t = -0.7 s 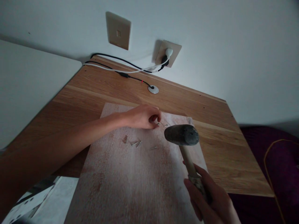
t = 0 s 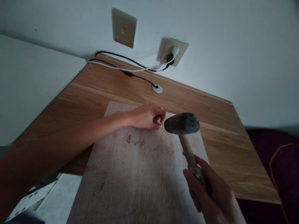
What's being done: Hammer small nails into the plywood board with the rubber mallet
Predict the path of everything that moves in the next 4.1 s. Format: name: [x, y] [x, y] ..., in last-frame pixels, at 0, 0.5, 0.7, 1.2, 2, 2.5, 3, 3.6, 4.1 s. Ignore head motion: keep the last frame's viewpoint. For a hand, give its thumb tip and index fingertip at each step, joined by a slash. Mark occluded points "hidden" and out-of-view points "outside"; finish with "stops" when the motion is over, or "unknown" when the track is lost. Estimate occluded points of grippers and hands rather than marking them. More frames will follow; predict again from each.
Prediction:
black rubber mallet with wooden handle: [186, 143] [197, 142] [190, 143] [182, 142] [198, 141] [186, 142] [186, 139] [187, 139] [192, 139]
right hand: [186, 167]/[182, 158] [194, 169]/[188, 159] [189, 167]/[184, 158] [184, 164]/[180, 156] [193, 166]/[190, 155] [187, 162]/[183, 153] [186, 159]/[182, 151] [186, 160]/[183, 151] [190, 160]/[189, 152]

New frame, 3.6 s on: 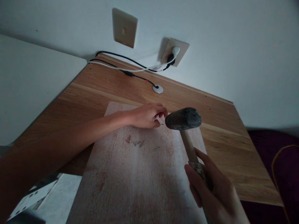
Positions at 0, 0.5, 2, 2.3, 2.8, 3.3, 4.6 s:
left hand: [154, 122]/[163, 121] [157, 125]/[161, 123] [161, 126]/[162, 125] [161, 131]/[164, 122] [162, 127]/[160, 125] stops
right hand: [187, 161]/[183, 152] [190, 161]/[189, 153] [189, 163]/[184, 155] [186, 164]/[181, 153] [190, 163]/[185, 154] stops

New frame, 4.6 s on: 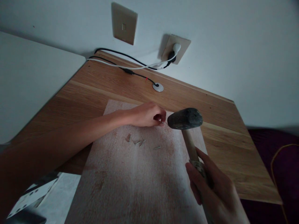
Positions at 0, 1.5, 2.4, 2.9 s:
black rubber mallet with wooden handle: [189, 139] [188, 156] stops
left hand: [162, 125]/[162, 125] [162, 125]/[160, 126] [162, 137]/[159, 138] [160, 145]/[157, 150]
right hand: [188, 160]/[185, 151] [192, 182]/[186, 167] [198, 185]/[185, 166] [201, 187]/[187, 165]

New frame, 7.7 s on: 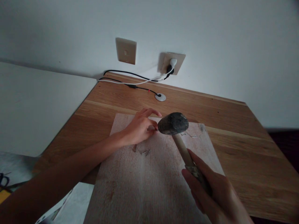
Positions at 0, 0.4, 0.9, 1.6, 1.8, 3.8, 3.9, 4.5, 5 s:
black rubber mallet with wooden handle: [180, 142] [181, 143] [185, 142] [181, 142] [176, 143] [189, 153] [190, 153] [186, 158] [187, 158]
left hand: [155, 130]/[158, 132] [157, 135]/[159, 127] [156, 131]/[156, 132] [157, 133]/[160, 129] [156, 134]/[160, 125] [146, 149]/[142, 154] [146, 148]/[142, 153] [147, 129]/[146, 131] [147, 128]/[146, 131]
right hand: [184, 172]/[179, 153] [184, 171]/[180, 153] [187, 170]/[182, 154] [184, 171]/[179, 154] [181, 170]/[177, 153] [202, 185]/[191, 162] [203, 187]/[191, 162] [202, 191]/[189, 167] [205, 192]/[190, 166]

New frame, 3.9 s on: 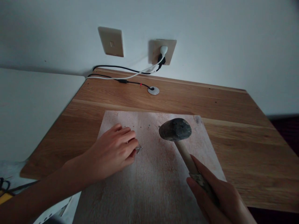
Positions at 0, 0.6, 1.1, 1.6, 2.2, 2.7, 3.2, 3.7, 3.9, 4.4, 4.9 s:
left hand: [136, 145]/[133, 151] [136, 126]/[136, 128] [137, 125]/[137, 128] [136, 125]/[138, 128] [138, 125]/[136, 129] [140, 126]/[139, 130] [145, 127]/[145, 131] [147, 127]/[141, 129] [146, 127]/[139, 129] [145, 127]/[140, 131] [143, 128]/[139, 128]
right hand: [194, 184]/[184, 157] [194, 187]/[183, 162] [197, 188]/[183, 162] [195, 188]/[183, 162] [196, 186]/[183, 162] [199, 190]/[183, 162] [196, 189]/[186, 163] [194, 191]/[189, 165] [195, 192]/[190, 165] [194, 187]/[186, 164] [195, 188]/[185, 163]

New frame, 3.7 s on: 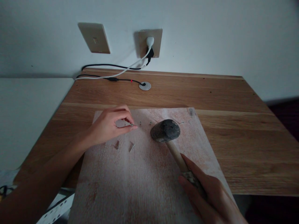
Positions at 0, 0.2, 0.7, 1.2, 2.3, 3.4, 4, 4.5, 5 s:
small silver nail: [131, 125] [131, 125] [131, 127] [132, 126] [123, 122] [122, 120] [121, 121] [123, 122] [126, 122]
left hand: [137, 125]/[131, 127] [136, 125]/[128, 127] [134, 124]/[129, 129] [134, 125]/[130, 126] [131, 124]/[129, 126] [127, 119]/[126, 123] [132, 122]/[120, 124] [131, 122]/[120, 126] [128, 119]/[131, 124]

